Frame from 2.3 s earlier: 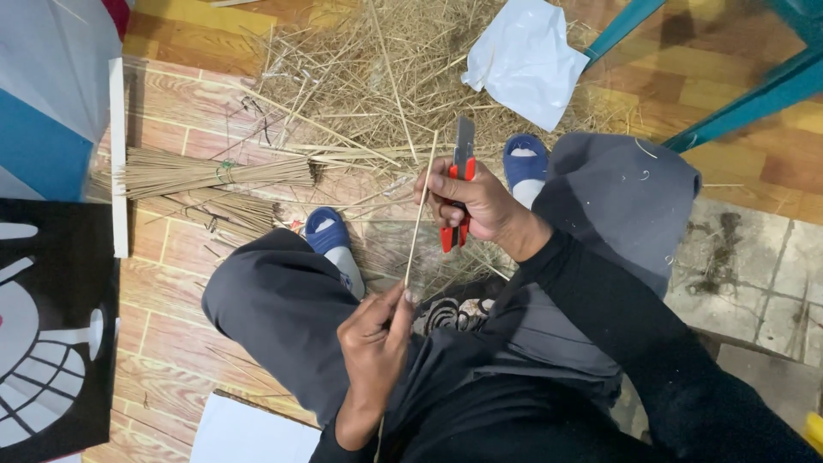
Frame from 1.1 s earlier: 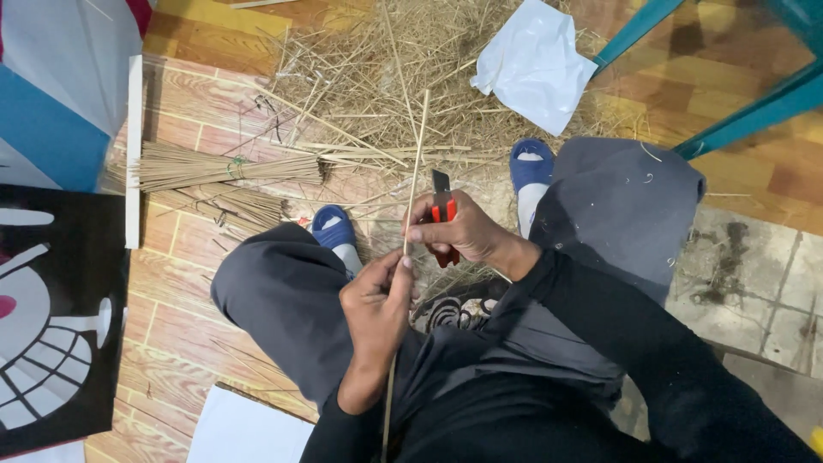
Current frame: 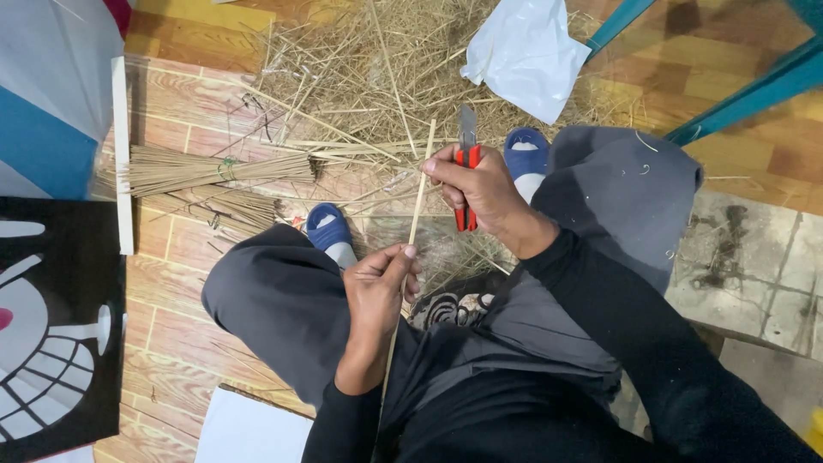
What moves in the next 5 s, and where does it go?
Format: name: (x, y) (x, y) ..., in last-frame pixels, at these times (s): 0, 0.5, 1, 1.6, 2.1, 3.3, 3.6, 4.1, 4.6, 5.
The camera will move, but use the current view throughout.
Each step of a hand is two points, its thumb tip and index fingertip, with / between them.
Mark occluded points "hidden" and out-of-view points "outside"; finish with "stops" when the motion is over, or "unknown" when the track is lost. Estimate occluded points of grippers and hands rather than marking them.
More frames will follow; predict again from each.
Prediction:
thin bamboo strip: (405, 277) (403, 284) (389, 279) (391, 310) (391, 317) (392, 309) (396, 318) (399, 315) (398, 302) (413, 275)
red utility knife: (467, 170) (461, 170) (440, 200) (479, 146) (452, 182) (440, 215) (465, 161) (458, 176) (445, 205) (470, 160)
left hand: (410, 250)/(413, 248) (413, 226)/(416, 220) (393, 209)/(394, 199) (399, 246)/(401, 236) (399, 243)/(399, 235) (393, 239)/(391, 229) (400, 251)/(399, 240) (401, 257)/(403, 247) (405, 245)/(405, 236) (415, 263)/(417, 255)
right hand: (428, 162)/(434, 171) (426, 161)/(429, 169) (422, 190)/(423, 189) (469, 144)/(466, 134) (445, 178)/(440, 170) (430, 204)/(428, 207) (458, 151)/(454, 145) (449, 167)/(447, 164) (407, 203)/(413, 206) (437, 142)/(439, 147)

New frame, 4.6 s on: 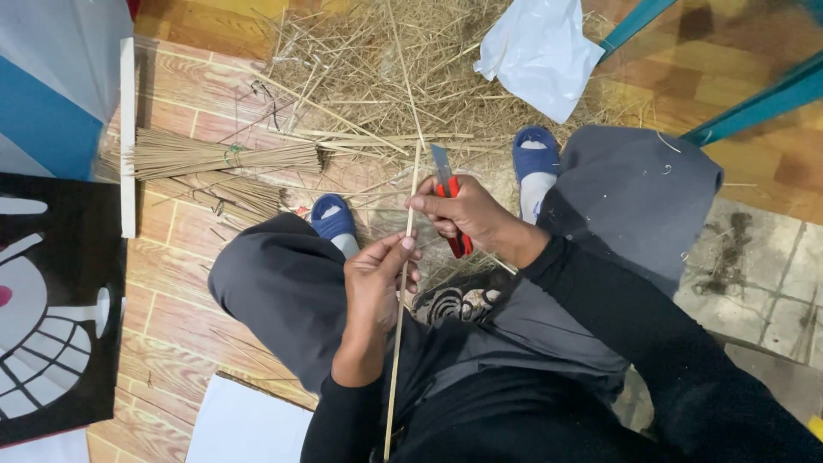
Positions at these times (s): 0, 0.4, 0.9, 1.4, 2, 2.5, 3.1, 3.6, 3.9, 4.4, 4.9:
thin bamboo strip: (401, 298) (417, 272) (394, 266) (406, 284) (405, 262) (404, 255) (409, 255) (409, 257) (410, 270) (405, 255) (406, 256)
red utility knife: (451, 202) (479, 156) (447, 215) (489, 138) (452, 207) (454, 202) (443, 224) (449, 204) (490, 127) (441, 218) (448, 194)
left hand: (409, 241)/(410, 232) (419, 260)/(421, 251) (395, 238)/(399, 230) (410, 269)/(413, 261) (416, 252)/(406, 241) (402, 235)/(402, 221) (404, 227)/(409, 215) (406, 235)/(409, 220) (408, 249)/(407, 236) (402, 226)/(402, 211) (404, 228)/(404, 213)
right hand: (413, 199)/(419, 202) (445, 137)/(447, 142) (433, 211)/(426, 207) (479, 135)/(477, 125) (414, 210)/(422, 210) (423, 200)/(426, 209) (424, 209)/(422, 213) (434, 185)/(432, 193) (477, 114)/(483, 115) (422, 210)/(418, 205) (435, 173)/(429, 179)

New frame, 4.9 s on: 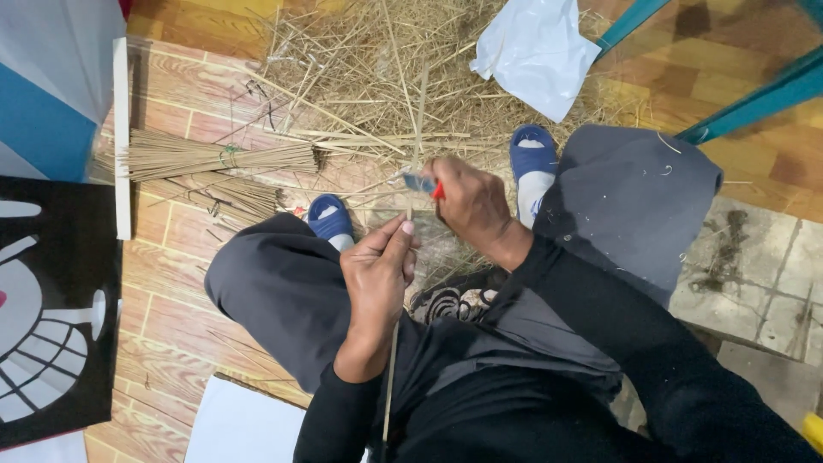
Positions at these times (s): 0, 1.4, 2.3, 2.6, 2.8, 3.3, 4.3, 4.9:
thin bamboo strip: (405, 255) (406, 281) (405, 277) (401, 289) (395, 276) (395, 267) (395, 274) (408, 294)
red utility knife: (447, 193) (476, 145) (458, 178) (492, 131) (468, 172) (440, 230) (439, 230) (498, 132)
left hand: (403, 226)/(403, 212) (408, 261)/(407, 248) (406, 256)/(409, 244) (402, 270)/(402, 256) (394, 251)/(393, 237) (394, 239)/(398, 228) (394, 242)/(395, 233) (409, 270)/(408, 260)
right hand: (435, 172)/(429, 177) (471, 137)/(466, 131) (447, 160)/(445, 158) (484, 126)/(484, 117) (456, 166)/(459, 162) (424, 223)/(422, 221) (425, 223)/(425, 222) (497, 126)/(492, 119)

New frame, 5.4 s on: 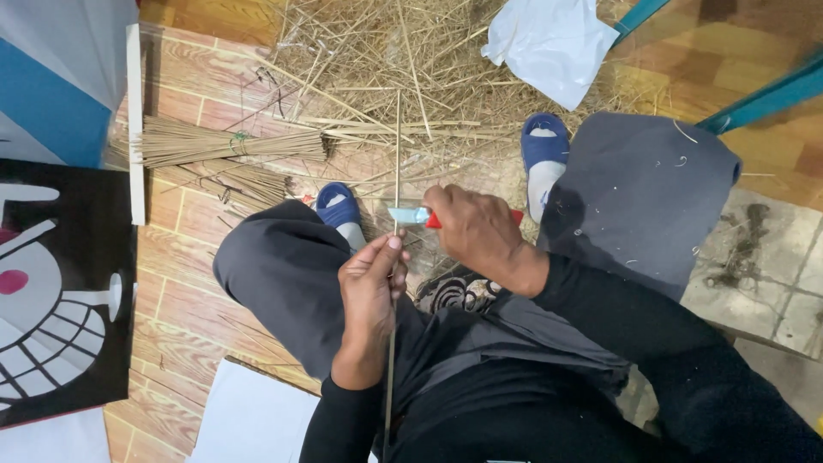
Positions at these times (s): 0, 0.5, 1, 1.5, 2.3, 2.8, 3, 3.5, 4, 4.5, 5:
thin bamboo strip: (393, 268) (400, 266) (411, 292) (415, 281) (404, 255) (408, 255) (409, 255) (413, 273) (409, 280) (400, 260) (403, 262)
red utility knife: (454, 217) (446, 223) (500, 119) (461, 207) (451, 221) (452, 215) (452, 214) (471, 165) (509, 107) (445, 216) (450, 206)
left hand: (394, 239)/(398, 230) (398, 240)/(397, 230) (410, 270)/(416, 260) (412, 260)/(420, 251) (402, 227)/(403, 216) (406, 231)/(405, 221) (406, 232)/(407, 222) (413, 247)/(414, 237) (407, 258)/(415, 251) (399, 226)/(400, 217) (403, 233)/(402, 222)
right hand: (442, 210)/(438, 207) (439, 213)/(435, 210) (484, 117)/(485, 118) (419, 206)/(425, 207) (440, 207)/(428, 206) (439, 200)/(432, 203) (437, 198)/(434, 202) (463, 155)/(457, 150) (502, 102)/(506, 96) (430, 211)/(429, 206) (435, 195)/(437, 195)

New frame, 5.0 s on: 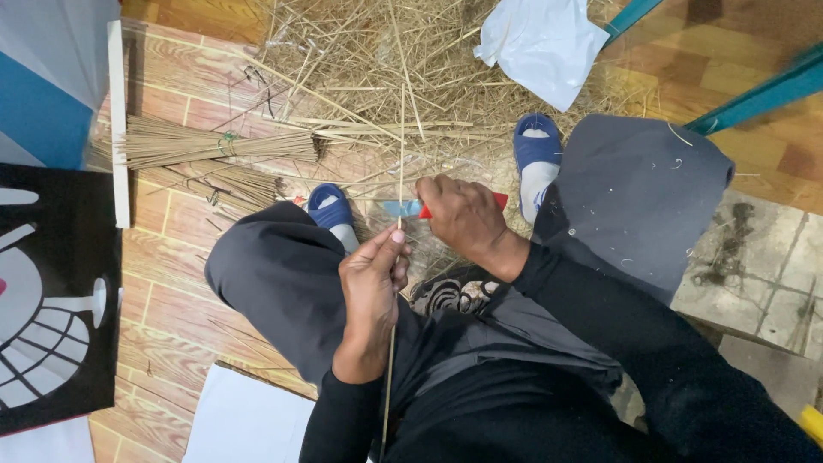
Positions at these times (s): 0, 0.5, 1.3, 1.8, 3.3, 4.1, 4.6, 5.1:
thin bamboo strip: (396, 262) (401, 287) (412, 269) (410, 262) (400, 259) (414, 284) (408, 272) (419, 288)
red utility knife: (444, 206) (481, 124) (460, 201) (461, 195) (440, 222) (498, 117) (440, 235) (473, 141)
left hand: (396, 233)/(395, 222) (398, 263)/(404, 253) (412, 253)/(417, 244) (416, 249)/(408, 230) (394, 237)/(390, 220) (417, 265)/(411, 247) (406, 254)/(402, 236) (420, 268)/(415, 251)
right hand: (428, 195)/(431, 195) (457, 113)/(461, 133) (423, 201)/(430, 199) (421, 192)/(431, 192) (428, 209)/(419, 211) (483, 105)/(482, 104) (422, 215)/(423, 224) (463, 125)/(457, 121)

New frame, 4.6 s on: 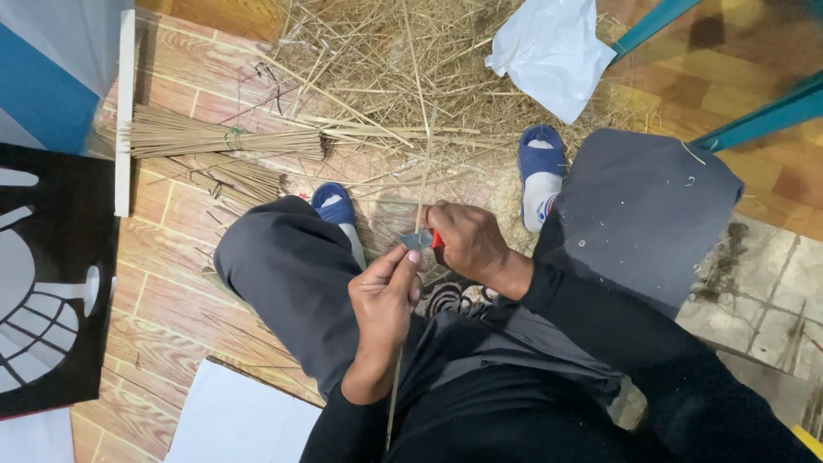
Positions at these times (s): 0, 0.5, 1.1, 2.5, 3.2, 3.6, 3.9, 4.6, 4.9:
thin bamboo strip: (411, 273) (421, 290) (416, 283) (429, 273) (469, 262) (485, 253) (472, 255) (479, 259) (478, 263)
red utility knife: (445, 238) (481, 149) (475, 198) (508, 164) (590, 196) (556, 229) (535, 229) (546, 236) (546, 237)
left hand: (411, 255)/(408, 238) (424, 270)/(420, 253) (422, 274)/(416, 256) (433, 257)/(434, 244) (481, 237)/(487, 232) (498, 226)/(501, 220) (483, 235)/(486, 227) (487, 242)/(487, 232) (485, 245)/(484, 236)
right hand: (429, 218)/(429, 226) (473, 133)/(467, 129) (439, 187)/(438, 189) (479, 145)/(472, 144) (573, 195)/(579, 169) (541, 229)/(538, 208) (519, 231)/(510, 209) (522, 241)/(513, 225) (515, 244)/(512, 223)

